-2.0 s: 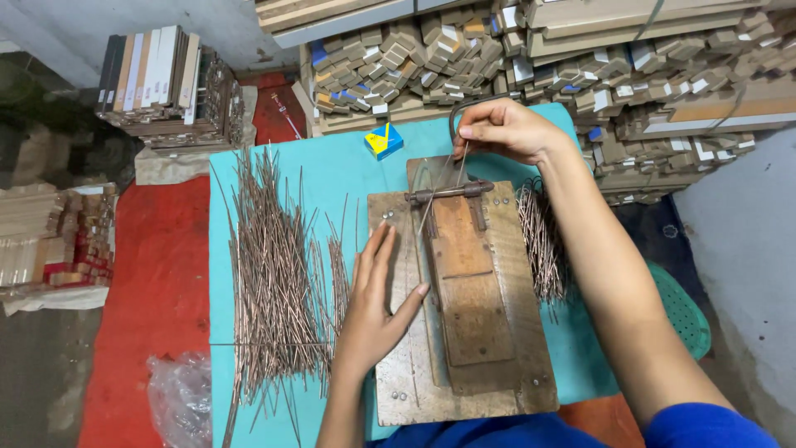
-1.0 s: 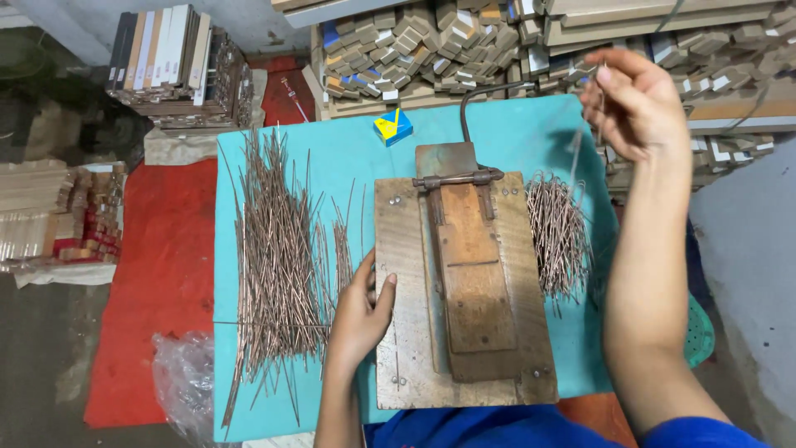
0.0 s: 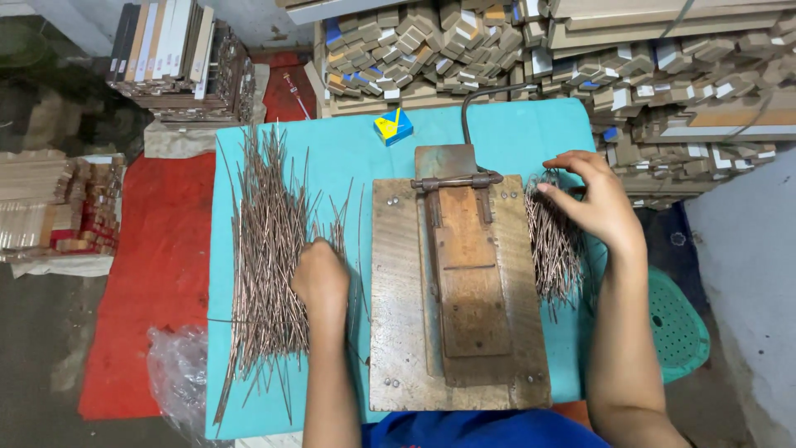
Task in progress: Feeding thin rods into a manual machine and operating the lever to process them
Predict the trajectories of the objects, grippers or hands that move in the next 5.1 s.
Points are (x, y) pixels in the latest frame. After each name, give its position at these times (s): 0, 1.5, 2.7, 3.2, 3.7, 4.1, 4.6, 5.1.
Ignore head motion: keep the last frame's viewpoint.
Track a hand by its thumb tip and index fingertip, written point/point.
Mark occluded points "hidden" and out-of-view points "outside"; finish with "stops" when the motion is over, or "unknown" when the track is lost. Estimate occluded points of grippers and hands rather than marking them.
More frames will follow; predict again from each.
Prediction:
bent metal machine lever: (470, 96) (470, 96) (470, 96) (470, 96) (470, 96) (470, 96) (473, 95) (491, 78)
few thin copper rods: hidden (377, 185) (489, 81) (470, 84) (460, 111) (458, 163) (459, 173) (459, 173)
single thin copper rod: hidden hidden (406, 228) (403, 273) (400, 340) stops
left hand: (340, 262)/(329, 260) (397, 193)/(386, 177) (407, 253)/(399, 250) (409, 261)/(404, 254) (448, 256)/(450, 216) (462, 258)/(475, 212) (473, 286)/(478, 227) (467, 282)/(476, 220)
right hand: (542, 192)/(547, 164) (398, 236)/(399, 225) (486, 67)/(479, 64) (468, 89)/(459, 84) (460, 116)/(450, 115) (452, 166)/(445, 164) (486, 95)/(498, 124) outside/(477, 1)

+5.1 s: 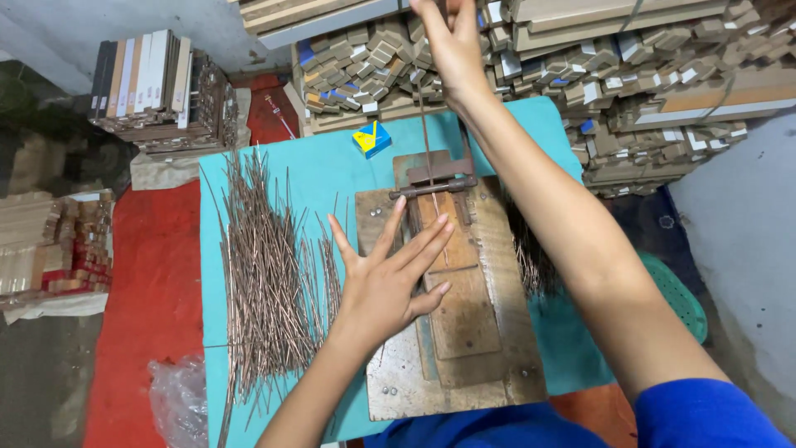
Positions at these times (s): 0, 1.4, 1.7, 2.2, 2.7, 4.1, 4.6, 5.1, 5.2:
bent metal machine lever: (454, 87) (476, 87) (444, 109) stops
few thin copper rods: (432, 180) (432, 180) (432, 180) (438, 253) (433, 163) hidden hidden hidden hidden
single thin copper rod: hidden hidden hidden hidden hidden (260, 179) (138, 129) (145, 252) (199, 237)
left hand: (450, 285)/(451, 225) (457, 301)/(450, 230) (455, 297)/(451, 229) (429, 277)/(436, 236) (399, 302)/(352, 247) (251, 132)/(248, 129) (73, 83)/(75, 67) (104, 94)/(116, 102) (170, 141)/(176, 140)
right hand: (417, 3)/(433, 17) (454, 15)/outside (424, 106)/(442, 96) (423, 211)/(450, 221) (431, 117)/(444, 129) (540, 220)/(544, 215) (527, 219)/(527, 221) (452, 270)/(453, 267) (445, 274)/(447, 273)

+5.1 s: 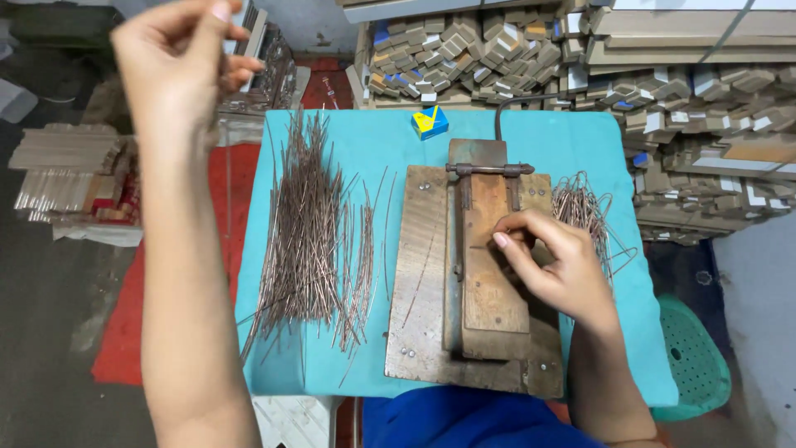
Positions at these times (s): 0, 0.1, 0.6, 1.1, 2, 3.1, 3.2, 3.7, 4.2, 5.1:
single thin copper rod: (228, 162) (266, 168) hidden hidden hidden hidden hidden hidden hidden hidden
pile of straight copper rods: (302, 236) (302, 236) (304, 235) (311, 226) (350, 226) (341, 243) stops
small bunch of copper rods: hidden hidden hidden hidden hidden (295, 103) (290, 90) (292, 34) (208, 54) (302, 188)
left hand: (231, 9)/(237, 19) (263, 73)/(268, 73) (302, 160)/(288, 144) (346, 236)/(275, 190) (370, 229)/(317, 191) (291, 72)/(291, 71) (284, 55)/(284, 52) (252, 112)/(242, 88) (251, 170)/(255, 153) (253, 270)/(276, 275)
right hand: (500, 238)/(501, 236) (493, 241)/(493, 241) (487, 250)/(481, 246) (486, 259)/(487, 260) (462, 245)/(467, 251) (314, 121)/(323, 109) (289, 117)/(303, 94) (291, 1)/(285, 4) (186, 10)/(182, 10) (292, 156)/(282, 159)

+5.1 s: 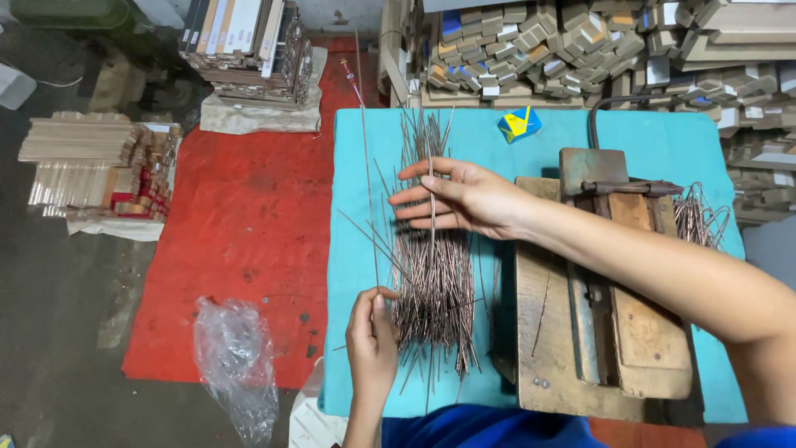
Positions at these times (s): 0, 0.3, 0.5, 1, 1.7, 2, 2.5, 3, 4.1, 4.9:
small bunch of copper rods: (432, 212) (452, 232) (466, 247) hidden hidden hidden hidden hidden hidden hidden
single thin copper rod: (369, 187) (364, 216) (365, 219) (360, 200) (360, 200) (360, 200) hidden hidden hidden hidden
single thin copper rod: hidden hidden hidden hidden (384, 162) (394, 94) (406, 146) (400, 165) hidden hidden
left hand: (375, 298)/(395, 301) (371, 304)/(384, 299) (376, 307)/(382, 299) (390, 308)/(381, 316) (388, 251)/(383, 249) (385, 230)/(383, 224) (385, 223)/(384, 224) (392, 224)/(396, 226) (428, 299)/(406, 280) (425, 291)/(411, 293)
right hand: (424, 177)/(407, 179) (442, 215)/(450, 220) (455, 234)/(463, 232) (414, 209)/(432, 201) (387, 170)/(391, 172) (393, 118)/(390, 118) (407, 146)/(414, 152) (390, 153)/(396, 168) (450, 127)/(460, 125) (447, 120)/(458, 124)

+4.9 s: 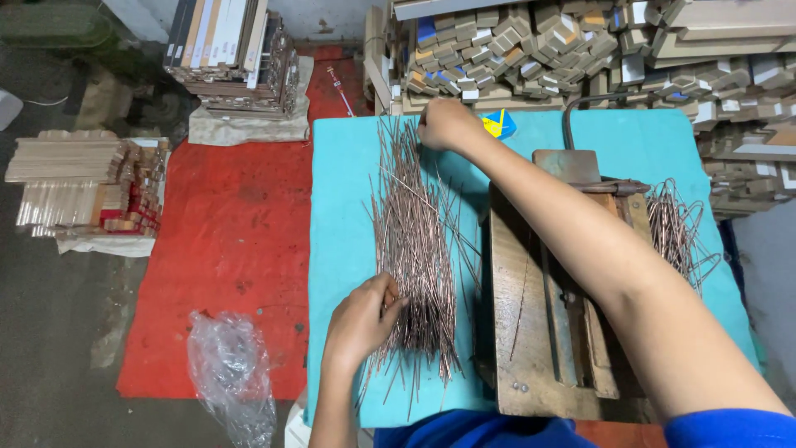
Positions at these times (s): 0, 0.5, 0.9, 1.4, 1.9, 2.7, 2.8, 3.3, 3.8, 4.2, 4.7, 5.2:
few thin copper rods: hidden (422, 73) (407, 148) (419, 149) (416, 108) (397, 136) (394, 199) (437, 227) (518, 260) (521, 275) (490, 259) (460, 244)
left hand: (406, 299)/(392, 302) (399, 259)/(390, 246) (384, 240)/(382, 235) (422, 276)/(389, 238) (429, 284)/(396, 242) (395, 273)/(381, 236) (404, 262)/(405, 228) (416, 266)/(422, 255) (527, 270)/(519, 265) (536, 272)/(524, 275) (518, 277)/(486, 225) (462, 269)/(471, 269)
right hand: (424, 128)/(435, 131) outside/(439, 6) (397, 94)/(402, 91) (421, 113)/(428, 119) (423, 62)/(422, 56) (390, 44)/(392, 53) (377, 128)/(383, 130) (495, 168)/(498, 151) (525, 208)/(528, 167) (526, 185)/(528, 145) (736, 306)/(728, 275) (707, 335)/(699, 321)

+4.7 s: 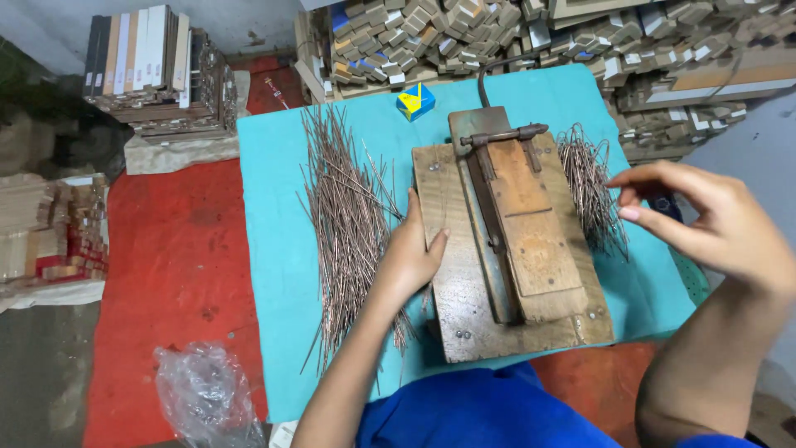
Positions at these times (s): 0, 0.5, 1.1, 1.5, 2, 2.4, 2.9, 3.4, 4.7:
few thin copper rods: (415, 217) (384, 207) (486, 178) (529, 139) (549, 74) (509, 37) (493, 41) (484, 69) (490, 64)
left hand: (447, 231)/(412, 189) (390, 231)/(400, 231) (490, 221)/(501, 213) (513, 237)/(510, 216) (520, 195)/(514, 169) (498, 213)/(499, 184) (495, 214)/(502, 188) (501, 213)/(507, 184) (512, 201)/(512, 161)
right hand: (623, 211)/(614, 186) (608, 246)/(602, 235) (485, 194)/(480, 178) (526, 153)/(522, 141) (542, 75)/(537, 67) (506, 23)/(502, 19) (490, 42)/(484, 41) (477, 55)/(476, 57) (484, 53)/(488, 54)

